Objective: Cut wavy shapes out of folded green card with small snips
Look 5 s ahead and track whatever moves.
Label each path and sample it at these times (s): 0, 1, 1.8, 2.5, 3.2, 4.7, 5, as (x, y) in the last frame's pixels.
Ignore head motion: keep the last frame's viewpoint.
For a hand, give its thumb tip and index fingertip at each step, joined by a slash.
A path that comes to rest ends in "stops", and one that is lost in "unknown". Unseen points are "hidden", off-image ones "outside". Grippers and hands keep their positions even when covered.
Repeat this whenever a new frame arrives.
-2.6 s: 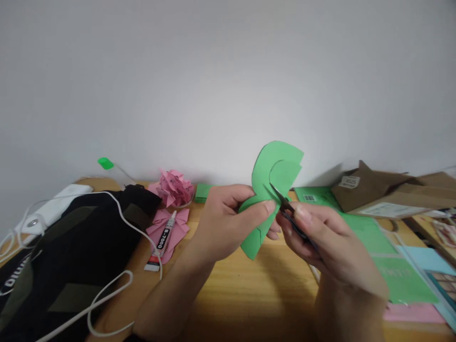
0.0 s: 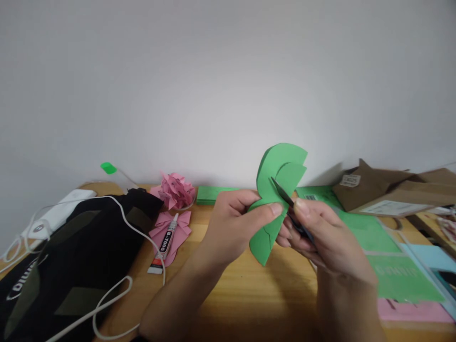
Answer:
folded green card with wavy edge: (273, 198) (278, 195) (289, 226) (290, 230) (275, 208) (279, 221) (271, 217)
small black thread snips: (294, 210) (330, 192) (335, 204) (335, 201) (306, 220) (301, 223) (295, 219)
left hand: (296, 207)/(287, 225) (292, 202)/(285, 223) (292, 214)/(280, 233) (287, 214)/(268, 236) (271, 195)/(265, 213) (274, 202)/(261, 221) (267, 197)/(256, 217)
right hand: (294, 200)/(304, 240) (323, 191)/(308, 208) (295, 206)/(322, 239) (299, 202)/(316, 226) (309, 211)/(291, 238) (297, 212)/(306, 247) (293, 213)/(301, 247)

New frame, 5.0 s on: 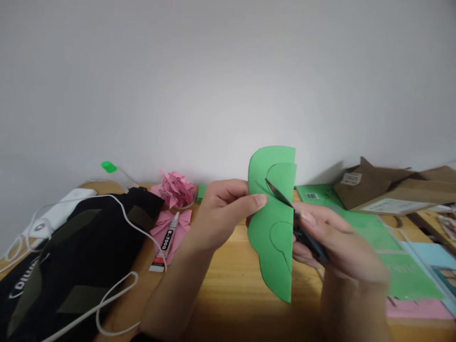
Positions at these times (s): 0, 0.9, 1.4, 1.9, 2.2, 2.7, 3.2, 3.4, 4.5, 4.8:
folded green card with wavy edge: (274, 215) (272, 210) (273, 210) (274, 210) (274, 209) (274, 209) (284, 213) (284, 213) (278, 199) (291, 214)
small black thread snips: (298, 217) (294, 209) (294, 206) (295, 206) (294, 205) (293, 202) (286, 193) (285, 193) (332, 182) (349, 178)
left hand: (270, 195)/(258, 215) (266, 193)/(255, 213) (268, 192)/(255, 216) (268, 193)/(259, 215) (268, 193)/(259, 216) (269, 191)/(258, 216) (276, 195)/(262, 222) (276, 194)/(263, 221) (269, 184)/(258, 212) (286, 195)/(272, 223)
right hand: (296, 211)/(304, 245) (295, 206)/(310, 245) (295, 204)/(312, 242) (298, 202)/(312, 240) (296, 203)/(311, 240) (293, 201)/(305, 239) (297, 203)/(302, 235) (297, 201)/(303, 236) unknown

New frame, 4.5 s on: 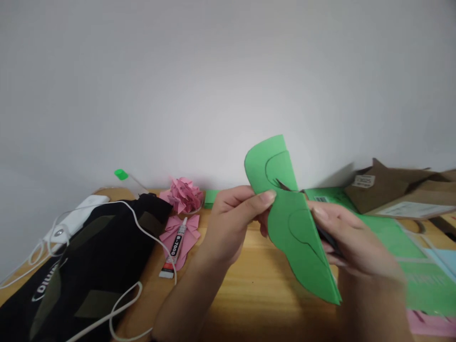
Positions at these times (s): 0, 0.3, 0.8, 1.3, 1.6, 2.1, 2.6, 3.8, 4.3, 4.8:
folded green card with wavy edge: (288, 206) (302, 221) (326, 250) (319, 249) (318, 249) (285, 207) (301, 217) (299, 218) stops
small black thread snips: (344, 188) (362, 184) (391, 199) (381, 205) (371, 202) (324, 214) (300, 198) (286, 195) stops
left hand: (278, 191)/(268, 220) (296, 202)/(283, 231) (328, 231)/(304, 257) (307, 223)/(292, 254) (307, 221)/(286, 255) (272, 187)/(261, 211) (286, 197)/(272, 226) (281, 197)/(267, 225) (277, 197)/(264, 234) (275, 197)/(263, 232)

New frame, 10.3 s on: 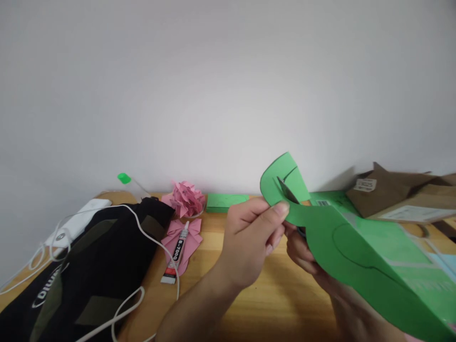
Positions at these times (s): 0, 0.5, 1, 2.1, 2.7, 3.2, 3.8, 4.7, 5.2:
folded green card with wavy edge: (324, 227) (323, 227) (319, 221) (348, 270) (350, 266) (352, 262) (348, 268) (348, 283) (323, 237)
small black thread snips: (291, 195) (322, 206) (364, 220) (361, 201) (367, 207) (365, 203) (349, 206) (366, 233) (351, 194)
left hand: (289, 198)/(272, 244) (289, 198)/(270, 245) (292, 195)/(285, 227) (325, 231)/(314, 254) (330, 231)/(289, 257) (323, 233)/(296, 260) (303, 216)/(274, 246) (305, 232)/(271, 256) (280, 195)/(261, 223)

